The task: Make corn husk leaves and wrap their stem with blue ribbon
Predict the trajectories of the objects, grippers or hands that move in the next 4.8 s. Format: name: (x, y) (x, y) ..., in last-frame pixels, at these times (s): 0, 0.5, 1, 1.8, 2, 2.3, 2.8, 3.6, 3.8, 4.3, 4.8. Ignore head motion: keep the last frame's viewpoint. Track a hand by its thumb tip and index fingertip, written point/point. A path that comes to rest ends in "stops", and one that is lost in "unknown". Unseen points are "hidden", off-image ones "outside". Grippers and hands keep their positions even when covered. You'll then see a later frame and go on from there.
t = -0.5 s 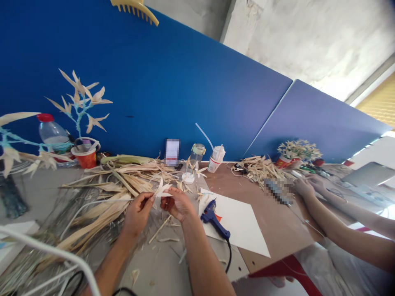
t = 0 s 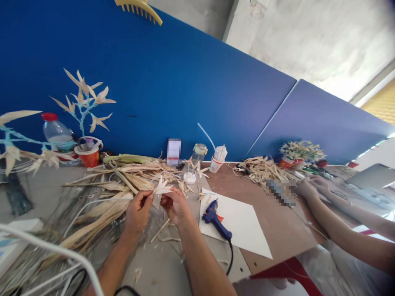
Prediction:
corn husk leaf cluster on thin stem: (162, 188) (162, 189) (160, 187) (153, 184) (153, 184) (153, 185) (153, 184) (157, 189) (159, 190) (157, 189) (151, 187)
right hand: (164, 194)/(167, 193) (164, 195)/(166, 193) (160, 198)/(161, 195) (155, 199)/(154, 193) (153, 201)/(152, 193) (151, 204)/(149, 196) (153, 202)/(150, 194) (155, 198)/(156, 198) (155, 198)/(158, 199) (158, 197)/(160, 196) (161, 195)/(161, 191)

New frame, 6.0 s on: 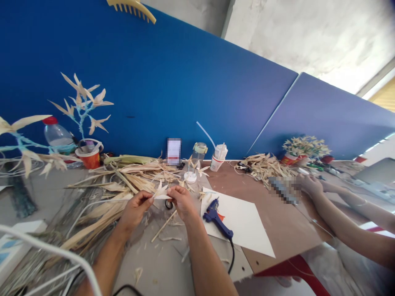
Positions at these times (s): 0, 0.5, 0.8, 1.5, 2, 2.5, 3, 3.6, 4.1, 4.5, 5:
corn husk leaf cluster on thin stem: (160, 192) (157, 190) (145, 184) (140, 185) (144, 183) (146, 186) (143, 186) (151, 185) (147, 189) (150, 184) (140, 183)
left hand: (157, 199)/(154, 199) (152, 197)/(150, 198) (146, 193)/(143, 195) (143, 192)/(143, 192) (145, 193)/(142, 194) (149, 196)/(145, 194) (146, 197)/(145, 194) (143, 191)/(147, 193) (146, 199)/(147, 201) (150, 199)/(152, 196) (148, 195)/(148, 194)
right hand: (168, 190)/(169, 194) (171, 188)/(173, 192) (176, 183)/(174, 191) (168, 200)/(163, 194) (161, 193)/(160, 195) (145, 209)/(148, 208) (148, 208)/(149, 210) (144, 208)/(148, 210) (138, 214)/(144, 216) (144, 207)/(148, 210) (153, 200)/(155, 204)

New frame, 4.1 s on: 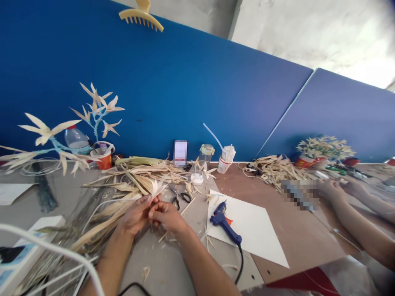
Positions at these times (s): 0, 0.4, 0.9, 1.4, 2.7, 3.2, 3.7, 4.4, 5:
corn husk leaf cluster on thin stem: (155, 189) (157, 185) (148, 183) (155, 186) (170, 191) (168, 191) (168, 191) (155, 182) (152, 184)
left hand: (154, 199)/(155, 201) (157, 200)/(159, 197) (155, 195)/(155, 195) (158, 196)/(158, 194) (166, 201)/(163, 202) (166, 201)/(166, 195) (166, 202)/(167, 198) (155, 195)/(154, 190) (154, 197)/(153, 193)
right hand: (146, 213)/(152, 215) (151, 207)/(155, 210) (160, 200)/(162, 204) (165, 197)/(164, 197) (168, 192)/(170, 200) (170, 194)/(170, 198) (169, 195)/(170, 196) (173, 192)/(172, 190) (210, 210)/(211, 211)

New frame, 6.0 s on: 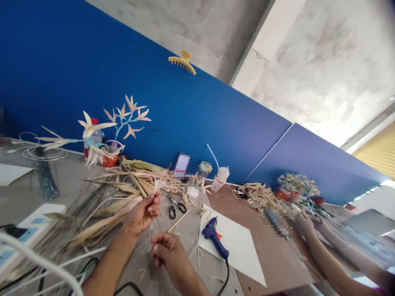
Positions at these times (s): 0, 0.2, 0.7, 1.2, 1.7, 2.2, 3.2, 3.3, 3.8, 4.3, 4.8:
corn husk leaf cluster on thin stem: (157, 187) (156, 185) (155, 185) (161, 188) (162, 190) (161, 188) (165, 188) stops
blue hot glue gun: (212, 233) (212, 233) (212, 233) (212, 232) (212, 230) (222, 223) (184, 204) (184, 205) (182, 207) stops
left hand: (156, 196)/(158, 194) (157, 197)/(156, 195) (158, 196)/(156, 194) (161, 198)/(160, 196) (164, 200)/(162, 198) (163, 199)/(161, 197) (167, 199)/(165, 200) stops
right hand: (152, 247)/(152, 243) (151, 251)/(150, 250) (146, 249)/(148, 251) (219, 245)/(218, 233) (214, 239)/(215, 237) (224, 226)/(221, 224) (184, 214)/(175, 213) (184, 214)/(175, 213) (181, 216)/(176, 215) stops

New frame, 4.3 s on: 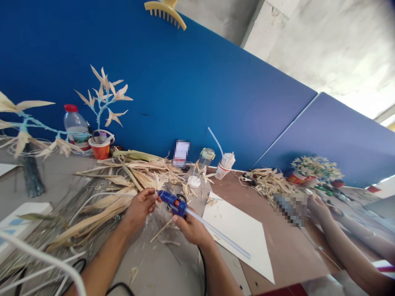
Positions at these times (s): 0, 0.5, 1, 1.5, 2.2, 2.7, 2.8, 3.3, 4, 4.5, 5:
corn husk leaf cluster on thin stem: (158, 182) (159, 182) (158, 183) (158, 183) (158, 184) (153, 183) (153, 182) (155, 182) (151, 180) (161, 186) (165, 195)
blue hot glue gun: (175, 204) (175, 203) (175, 204) (174, 204) (185, 201) (230, 221) (234, 223) (230, 227) stops
left hand: (160, 194)/(158, 195) (161, 194)/(158, 196) (161, 195)/(158, 195) (160, 195)/(158, 194) (159, 193)/(159, 192) (152, 190)/(155, 192) (152, 191)/(155, 193) (152, 189)/(154, 194) (149, 189)/(151, 193) (156, 193)/(156, 199) (159, 200)/(159, 210)
right hand: (173, 216)/(170, 212) (173, 215)/(169, 211) (172, 216)/(169, 212) (172, 216)/(169, 213) (181, 213)/(179, 209) (226, 231)/(227, 231) (230, 232)/(231, 231) (231, 236)/(237, 229) (164, 192)/(165, 182) (166, 194)/(161, 193) (188, 179)/(171, 191)

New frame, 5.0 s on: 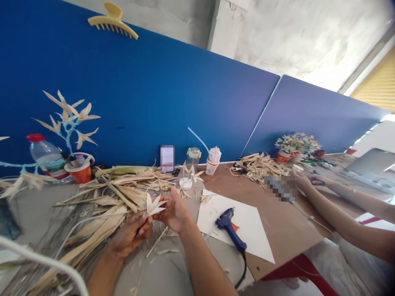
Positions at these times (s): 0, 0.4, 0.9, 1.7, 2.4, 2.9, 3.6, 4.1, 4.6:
corn husk leaf cluster on thin stem: (153, 206) (154, 210) (154, 215) (162, 222) (151, 204) (149, 205) (150, 200) stops
left hand: (148, 213)/(150, 222) (150, 217)/(152, 225) (148, 221)/(147, 233) (155, 225)/(155, 238) (147, 210)/(149, 218) (145, 212)/(147, 219) (145, 206)/(147, 214) (146, 204)/(148, 210) (146, 204)/(148, 210)
right hand: (175, 185)/(158, 201) (161, 201)/(161, 206) (154, 206)/(156, 210) (156, 213)/(160, 214) (164, 193)/(160, 203) (160, 197)/(160, 205) (157, 200)/(159, 211) (170, 189)/(162, 209) (154, 207)/(158, 216)

